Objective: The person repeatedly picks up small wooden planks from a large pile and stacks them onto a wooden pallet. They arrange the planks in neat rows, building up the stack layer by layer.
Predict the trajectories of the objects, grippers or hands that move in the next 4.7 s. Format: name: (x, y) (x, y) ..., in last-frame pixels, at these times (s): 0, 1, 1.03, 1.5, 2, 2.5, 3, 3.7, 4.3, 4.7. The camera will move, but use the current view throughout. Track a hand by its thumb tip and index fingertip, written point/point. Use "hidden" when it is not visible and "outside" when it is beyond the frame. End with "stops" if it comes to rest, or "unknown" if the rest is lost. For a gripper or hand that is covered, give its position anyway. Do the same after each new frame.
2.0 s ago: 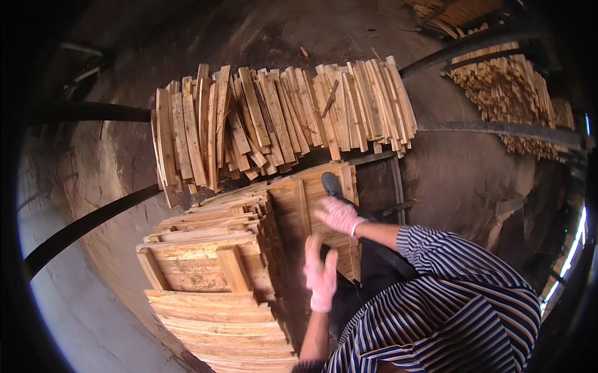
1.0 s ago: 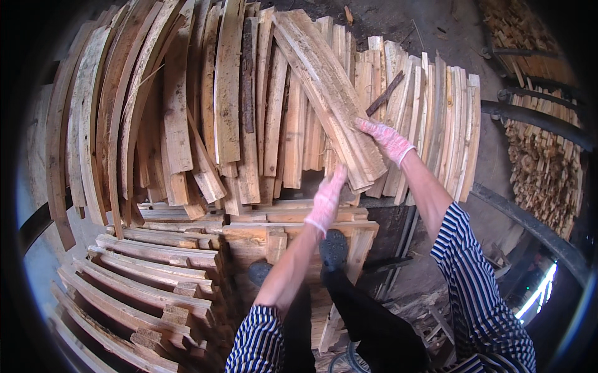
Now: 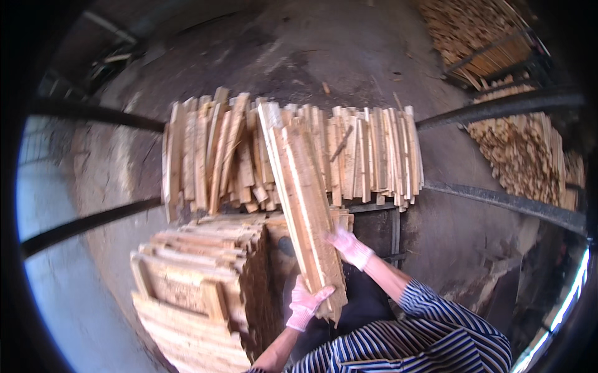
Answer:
bundle of wooden planks: (304, 210) outside outside (185, 368) (187, 345) (187, 354) (182, 328) (180, 322) (184, 302) (184, 302)
single narrow wooden plank: hidden hidden hidden (200, 355) (212, 343) (207, 347) (200, 336) (197, 337) (178, 359) outside
left hand: (331, 283)/(311, 270) outside outside (176, 362)/(176, 350) (189, 349)/(189, 340) (186, 357)/(185, 346) (168, 337)/(176, 333) (159, 341)/(166, 331) (174, 364)/(172, 349) (230, 360)/(205, 359)
right hand: (321, 241)/(316, 224) outside/(147, 360) outside/(147, 361) (197, 372)/(180, 344) (183, 321)/(169, 308) (202, 363)/(183, 341) (170, 299)/(161, 282) (162, 302)/(152, 280) outside/(183, 360) (164, 363)/(163, 365)

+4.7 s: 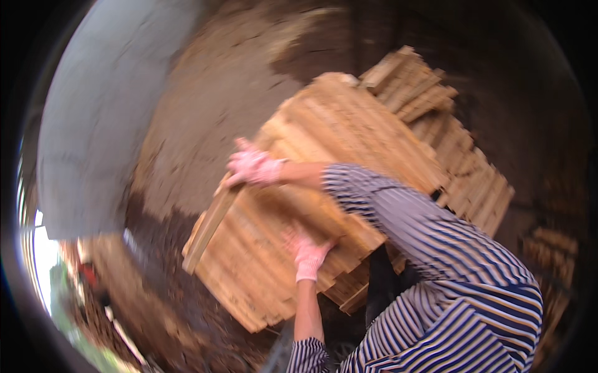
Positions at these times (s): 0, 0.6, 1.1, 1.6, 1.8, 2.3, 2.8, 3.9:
single narrow wooden plank: (213, 219) (235, 187) stops
pair of thin wooden planks: hidden (416, 110) (416, 110) (418, 106) (412, 104) (439, 145) (470, 151) (393, 155)
long wooden plank: hidden (422, 113) (422, 113) (422, 113) (422, 113) (422, 113) (431, 106) (396, 183)
left hand: (330, 238)/(287, 222) (331, 237)/(301, 220) (456, 198)/(443, 189) (408, 125)/(399, 110) (402, 117)/(397, 109) (431, 154)/(425, 143) (446, 107)/(436, 102) (363, 147)/(372, 143)
right hand: (242, 184)/(233, 186) (400, 236)/(397, 232) (463, 226)/(458, 230) (449, 232)/(446, 232) (447, 207)/(444, 208) (438, 147)/(434, 151) (460, 169)/(463, 165) (416, 167)/(409, 143)

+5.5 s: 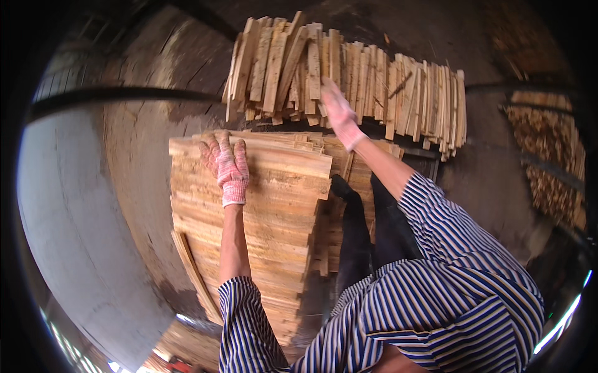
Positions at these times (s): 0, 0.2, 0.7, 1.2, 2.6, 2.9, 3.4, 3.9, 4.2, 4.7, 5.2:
left hand: (242, 142)/(223, 133) (233, 139)/(229, 135) (225, 138)/(224, 134) (221, 147)/(207, 135) (213, 155)/(200, 146) (213, 153)/(201, 144) (211, 150)/(198, 144) (211, 153)/(197, 147) (213, 150)/(197, 146) (286, 145)/(247, 150) (324, 312)/(324, 303)
right hand: (326, 92)/(323, 86) (352, 140)/(345, 131) (331, 159)/(332, 150) (361, 134)/(371, 133) (341, 154)/(351, 171) (339, 153)/(347, 169) (356, 166)/(352, 182) (360, 172)/(357, 185) (360, 165)/(352, 182) (371, 110)/(370, 120) (329, 283)/(320, 275)

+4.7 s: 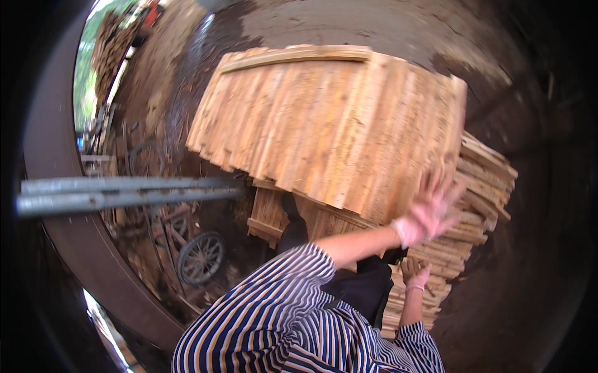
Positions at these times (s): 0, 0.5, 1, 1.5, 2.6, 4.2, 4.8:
left hand: (456, 216)/(457, 178) (224, 201)/(233, 199) (250, 189)/(270, 185) (253, 195)/(271, 195) (198, 141)/(208, 142) (203, 161)/(209, 141) (207, 136)/(218, 133)
right hand: (431, 262)/(421, 259) (295, 231)/(300, 218) (259, 114)/(275, 96) (258, 115)/(274, 98) unknown

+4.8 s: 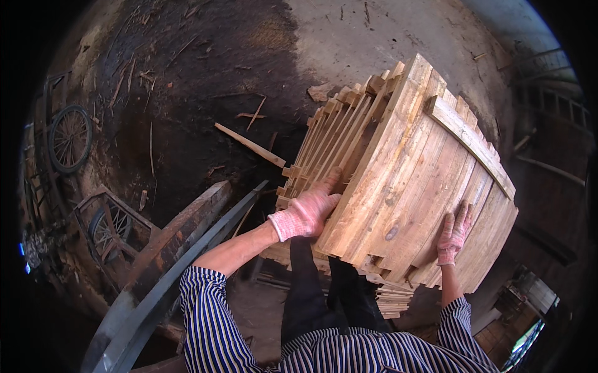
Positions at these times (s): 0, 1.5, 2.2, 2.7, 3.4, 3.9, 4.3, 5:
single narrow wooden plank: (475, 145) (475, 145) (475, 145) (475, 145) (475, 145) (458, 221) (390, 308) (401, 254)
left hand: (347, 196)/(339, 175) (333, 154)/(321, 159) (330, 166)/(307, 161) (333, 160)/(304, 159) (437, 150)/(453, 110) (412, 265)/(415, 238) (370, 157)/(356, 124) (364, 150)/(350, 140)
right hand: (449, 215)/(466, 202) (504, 251)/(503, 250) (490, 248)/(494, 242) (492, 246)/(491, 246) (432, 301)/(437, 304) (460, 276)/(452, 249) (392, 303)/(385, 300) (395, 259)/(376, 257)

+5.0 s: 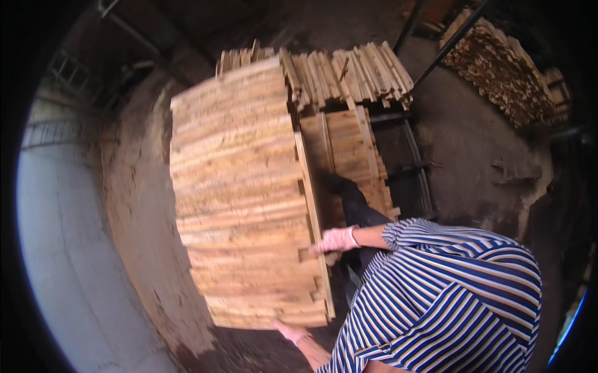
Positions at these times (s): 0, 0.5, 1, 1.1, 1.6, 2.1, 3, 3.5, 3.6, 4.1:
single narrow wooden plank: (313, 224) (315, 190) (202, 170) (209, 219) (210, 258) (198, 251) (198, 251) hidden hidden hidden
small bunch of wooden planks: hidden hidden hidden hidden hidden hidden (299, 54) (303, 63) (308, 64) (314, 63)
left hand: (273, 319)/(275, 309) (274, 317)/(281, 313) (290, 306)/(289, 329) (301, 308)/(299, 329) (363, 311)/(366, 319) (332, 280)/(328, 285) (327, 93)/(327, 101) (308, 84)/(295, 85) (309, 85)/(299, 82) (330, 95)/(325, 95)
right hand: (314, 253)/(325, 255) (311, 217)/(314, 217) (262, 188)/(249, 152) (241, 207)/(215, 185) (211, 251)/(204, 262) (273, 287)/(251, 286) (358, 86)/(359, 85) (319, 96)/(323, 101) (314, 99)/(317, 104) (324, 87)/(328, 93)

